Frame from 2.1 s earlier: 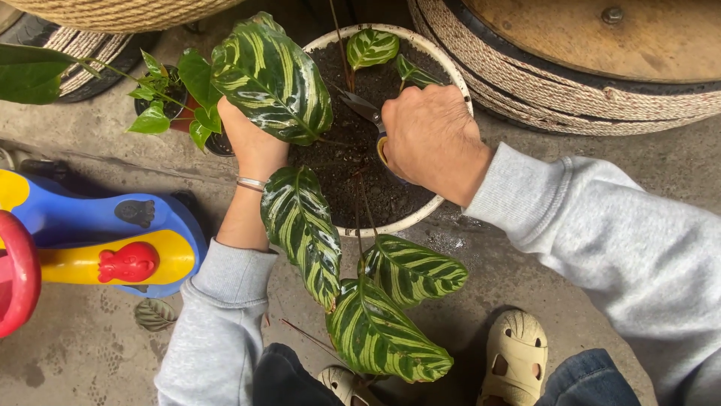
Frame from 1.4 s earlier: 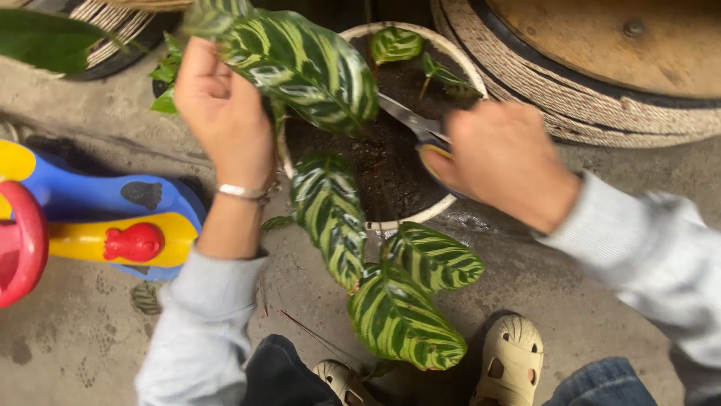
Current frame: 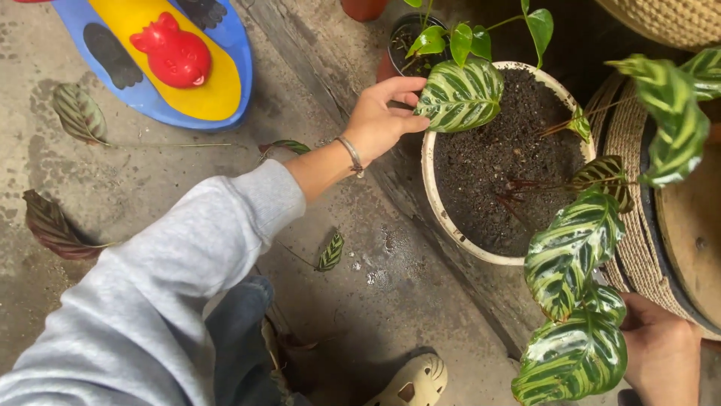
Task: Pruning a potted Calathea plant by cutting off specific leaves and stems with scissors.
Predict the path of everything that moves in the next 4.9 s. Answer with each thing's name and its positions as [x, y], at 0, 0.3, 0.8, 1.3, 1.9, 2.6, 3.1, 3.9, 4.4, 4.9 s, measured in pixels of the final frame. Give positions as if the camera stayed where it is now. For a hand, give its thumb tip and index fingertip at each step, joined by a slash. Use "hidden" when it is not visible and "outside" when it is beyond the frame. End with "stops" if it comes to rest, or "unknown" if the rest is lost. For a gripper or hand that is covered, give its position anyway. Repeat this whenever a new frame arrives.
scissors with blue and yellow handles: hidden [600, 277] [615, 271] [605, 233] [610, 210] [618, 186] [593, 186] [558, 172] [559, 172] [585, 163]
left hand: [427, 126]/[425, 84] [428, 128]/[429, 75] [388, 132]/[397, 100] [361, 182]/[369, 172] [376, 196]/[386, 187] [418, 203]/[413, 206] [422, 210]/[429, 206] [415, 212]/[425, 208] stops
right hand: [612, 323]/[606, 314] [607, 316]/[609, 308] [599, 289]/[646, 328] [591, 251]/[621, 284] [597, 243]/[610, 264] [595, 200]/[627, 221] [574, 195]/[612, 224] [548, 178]/[581, 182] [547, 177]/[580, 187] [566, 173]/[601, 191]

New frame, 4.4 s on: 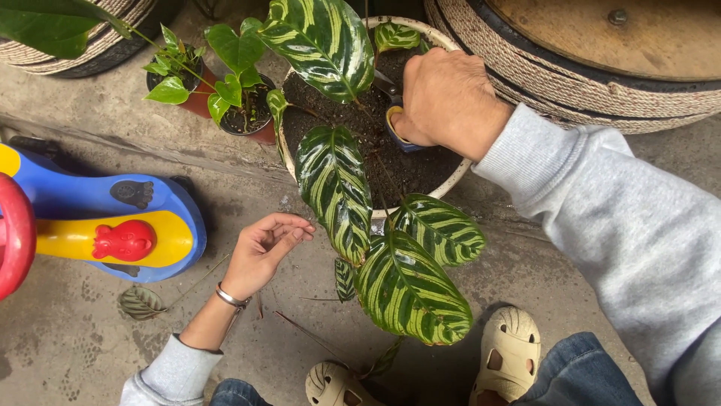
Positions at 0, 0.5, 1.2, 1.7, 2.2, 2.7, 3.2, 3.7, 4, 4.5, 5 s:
scissors with blue and yellow handles: [395, 101] [397, 82] [495, 151] [464, 159] [404, 105] [399, 111] [495, 130] [562, 213] [546, 204] [530, 189] [529, 194]
small calathea leaf with purple underside: hidden hidden hidden outside outside hidden hidden hidden hidden [327, 334] [327, 334]
left hand: [301, 233]/[307, 225] [301, 234]/[309, 225] [378, 57]/[370, 21] [354, 52]/[351, 45] [352, 50]/[346, 39] [341, 37]/[333, 31] [150, 88]/[143, 76] [271, 329]/[268, 324] [304, 279]/[304, 288] [391, 54]/[392, 71] [425, 62]/[432, 49]
right hand: [387, 115]/[429, 95] [389, 104]/[439, 85] [497, 174]/[543, 184] [474, 186]/[513, 173] [408, 135]/[445, 137] [394, 127]/[429, 119] [498, 158]/[539, 165] [560, 239]/[604, 245] [545, 222]/[590, 231] [532, 211]/[566, 209] [534, 216]/[568, 215]

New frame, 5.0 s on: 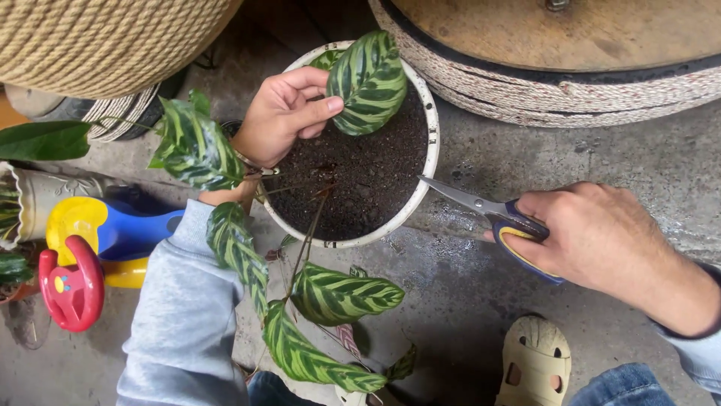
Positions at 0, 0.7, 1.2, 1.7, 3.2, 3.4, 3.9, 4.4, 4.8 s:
scissors with blue and yellow handles: [493, 212] [455, 192] [464, 199] [475, 224] [450, 195] [460, 194] [464, 213] [490, 224] [495, 263]
large striped calathea leaf with brown edges: [311, 354] [311, 354] [311, 354] [311, 354] [311, 354] [311, 354] [311, 354] [298, 379] [224, 353]
left hand: [339, 104]/[347, 88] [335, 102]/[340, 92] [281, 133]/[286, 101] [215, 255]/[237, 260] [225, 244]/[224, 223] [213, 249]/[201, 219] [258, 322]/[266, 319] [249, 357]/[263, 352] [202, 346]/[191, 317]
right hand: [498, 238]/[542, 233] [451, 217]/[504, 223] [460, 232]/[500, 225] [471, 256]/[501, 255] [450, 224]/[475, 199] [460, 224]/[484, 196] [464, 243]/[492, 218] [486, 260]/[519, 228] [486, 294]/[518, 281]

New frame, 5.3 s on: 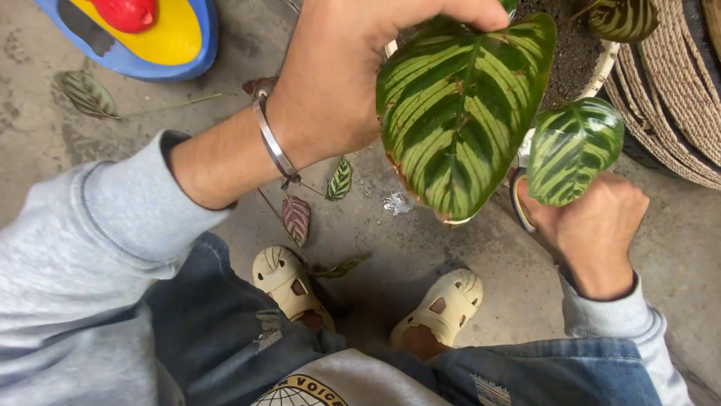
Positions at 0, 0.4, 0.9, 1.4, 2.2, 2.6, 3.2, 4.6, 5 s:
scissors with blue and yellow handles: [523, 164] [514, 135] [512, 125] [544, 214] [561, 210] [558, 209] [590, 211] [643, 203] [631, 203]
large striped calathea leaf with brown edges: [462, 116] [425, 134] [420, 148] [138, 196] hidden hidden hidden hidden hidden
left hand: [491, 72]/[498, 20] [468, 82]/[476, 39] [471, 72]/[483, 60] [145, 132]/[187, 80] [500, 105]/[487, 97] [444, 97]/[466, 80] outside outside outside
right hand: [519, 178]/[573, 207] [507, 151]/[550, 177] [497, 161]/[542, 187] [530, 216]/[560, 226] [553, 222]/[572, 220] [550, 228]/[567, 215] [566, 221]/[594, 226] [615, 214]/[659, 247] [610, 215]/[647, 245]

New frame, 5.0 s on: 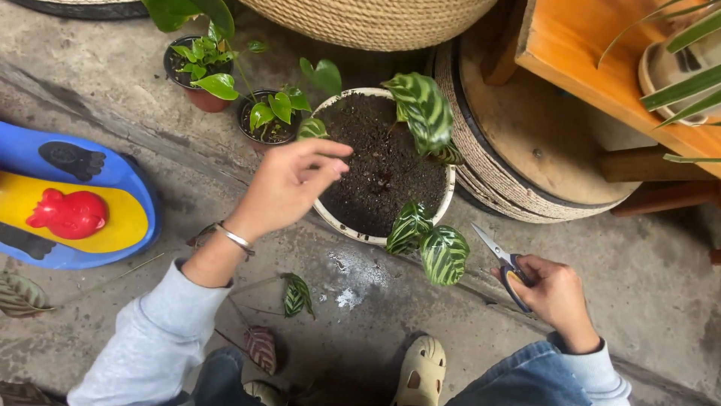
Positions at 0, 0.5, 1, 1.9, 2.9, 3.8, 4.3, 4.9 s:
scissors with blue and yellow handles: [506, 262] [483, 208] [448, 192] [438, 190] [441, 188] [483, 203] [490, 232] [492, 245]
left hand: [342, 168]/[352, 155] [397, 169]/[404, 158] [409, 151]/[411, 146] [414, 152]/[417, 148] [411, 156]/[407, 163] [395, 173]/[380, 186] [377, 205]/[357, 223] [365, 201]/[352, 218]
right hand: [498, 274]/[527, 287] [478, 227]/[498, 218] [444, 208]/[462, 196] [437, 205]/[450, 189] [444, 206]/[447, 185] [482, 219]/[497, 203] [495, 246]/[506, 230] [493, 258]/[500, 240]

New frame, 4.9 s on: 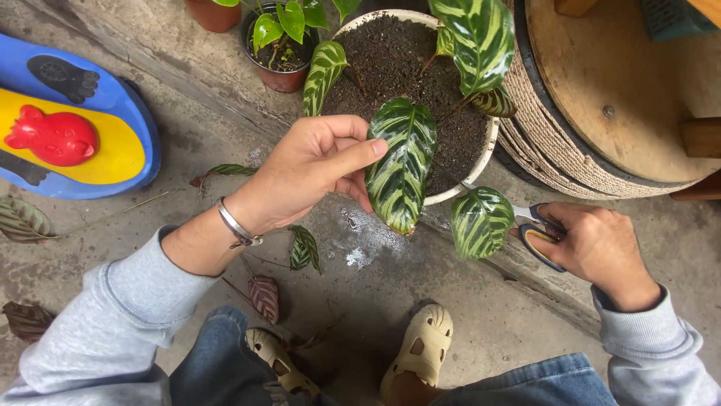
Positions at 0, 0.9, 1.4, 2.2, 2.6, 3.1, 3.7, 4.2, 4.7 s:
scissors with blue and yellow handles: [530, 219] [535, 209] [537, 216] [549, 238] [541, 245] [535, 246] [523, 237] [521, 244] [521, 253]
left hand: [385, 147]/[366, 168] [376, 214]/[357, 223] [383, 209]/[383, 194] [464, 218]/[532, 226] [453, 285]/[465, 271] [440, 277]/[465, 267] [320, 117]/[319, 94] [312, 100]/[307, 98] [297, 111]/[294, 89]
right hand: [528, 234]/[539, 214] [534, 226]/[555, 220] [532, 234]/[555, 226] [540, 254]/[562, 258] [533, 264]/[558, 263] [530, 263]/[551, 256] [513, 253]/[529, 247] [510, 261]/[529, 258] [508, 265]/[533, 270]

